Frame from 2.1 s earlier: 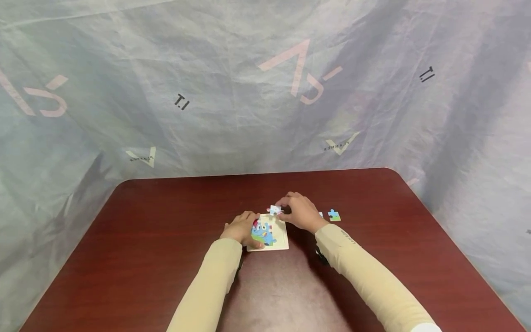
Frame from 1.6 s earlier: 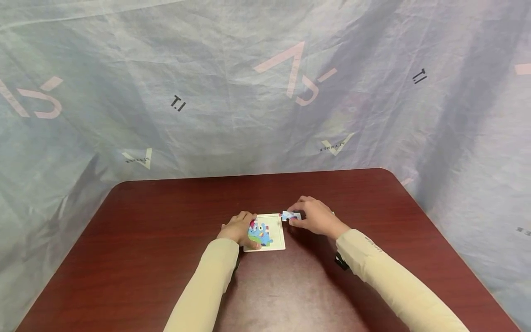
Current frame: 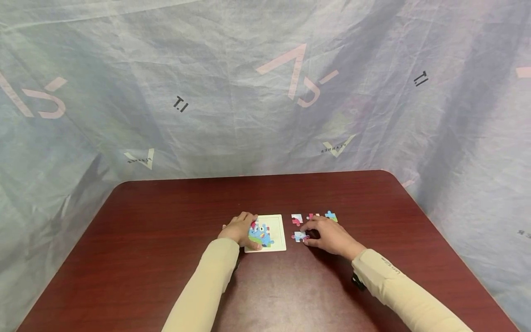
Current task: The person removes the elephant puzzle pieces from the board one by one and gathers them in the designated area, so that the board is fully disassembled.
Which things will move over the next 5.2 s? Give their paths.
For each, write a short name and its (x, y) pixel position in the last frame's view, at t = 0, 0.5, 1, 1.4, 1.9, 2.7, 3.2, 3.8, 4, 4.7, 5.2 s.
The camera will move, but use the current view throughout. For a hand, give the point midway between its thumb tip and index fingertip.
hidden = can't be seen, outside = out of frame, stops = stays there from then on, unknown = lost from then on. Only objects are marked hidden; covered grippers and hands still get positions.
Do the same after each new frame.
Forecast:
puzzle piece with elephant eyes: (262, 230) (262, 230) (262, 230) (262, 230) (262, 230) (262, 230) (262, 228) (264, 229) (264, 229) (267, 226) (280, 227)
right hand: (306, 237) (298, 230) (285, 227) (273, 228) (267, 230) (266, 232) (265, 230) (270, 234) (271, 234) (274, 229) (286, 230)

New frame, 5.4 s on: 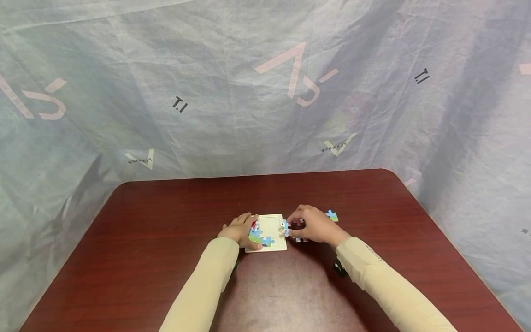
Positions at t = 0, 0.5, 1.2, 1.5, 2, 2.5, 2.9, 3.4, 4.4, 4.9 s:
puzzle piece with elephant eyes: (285, 227) (296, 225) (314, 227) (319, 230) (321, 234) stops
right hand: (291, 229) (301, 227) (319, 229) (325, 232) (326, 235) (327, 235) (327, 234) (317, 231) (290, 235) (279, 237)

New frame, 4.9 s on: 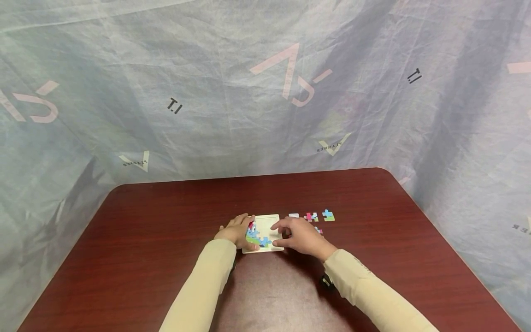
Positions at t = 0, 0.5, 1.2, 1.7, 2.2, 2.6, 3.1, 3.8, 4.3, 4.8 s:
blue and green puzzle piece with green tab: (265, 242) (265, 242) (265, 242) (265, 242) (264, 240) (263, 240) (268, 235) (269, 234) (276, 227) (289, 223)
right hand: (276, 238) (269, 241) (268, 244) (269, 244) (269, 240) (267, 242) (274, 236) (275, 236) (282, 229) (295, 225)

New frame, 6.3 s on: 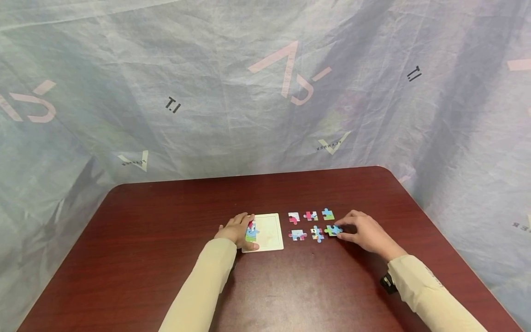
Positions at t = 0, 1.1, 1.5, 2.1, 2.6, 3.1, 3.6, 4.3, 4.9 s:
right hand: (339, 231) (330, 233) (308, 241) (281, 244) (279, 243) (276, 240) (271, 235) (262, 226) (256, 228)

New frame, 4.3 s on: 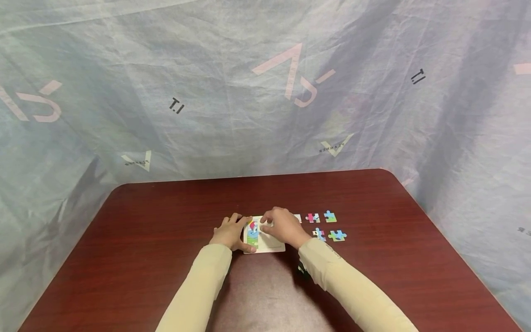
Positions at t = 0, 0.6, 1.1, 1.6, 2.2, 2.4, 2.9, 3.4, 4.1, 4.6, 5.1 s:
yellow and pink puzzle piece: (253, 225) (253, 225) (253, 224) (254, 222) (257, 224) (259, 224) (263, 235) (263, 237) (272, 231) (288, 237) (300, 247)
right hand: (264, 227) (258, 230) (259, 229) (259, 230) (262, 229) (265, 229) (270, 239) (269, 238) (278, 233) (294, 238) (307, 248)

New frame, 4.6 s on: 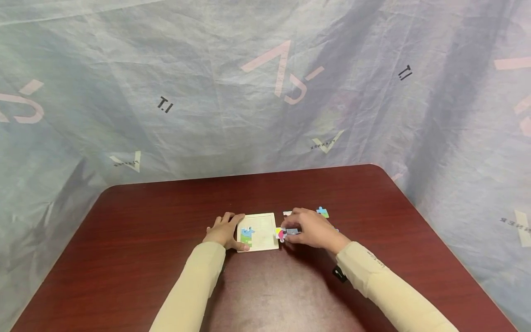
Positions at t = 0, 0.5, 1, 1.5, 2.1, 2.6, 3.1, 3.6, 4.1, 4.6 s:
yellow and pink puzzle piece: (280, 234) (293, 244) (295, 249) (295, 251) (295, 251) (295, 251) (295, 251) hidden hidden hidden
right hand: (287, 235) (299, 245) (302, 250) (299, 242) (278, 228) (264, 227) (256, 228) (252, 232) stops

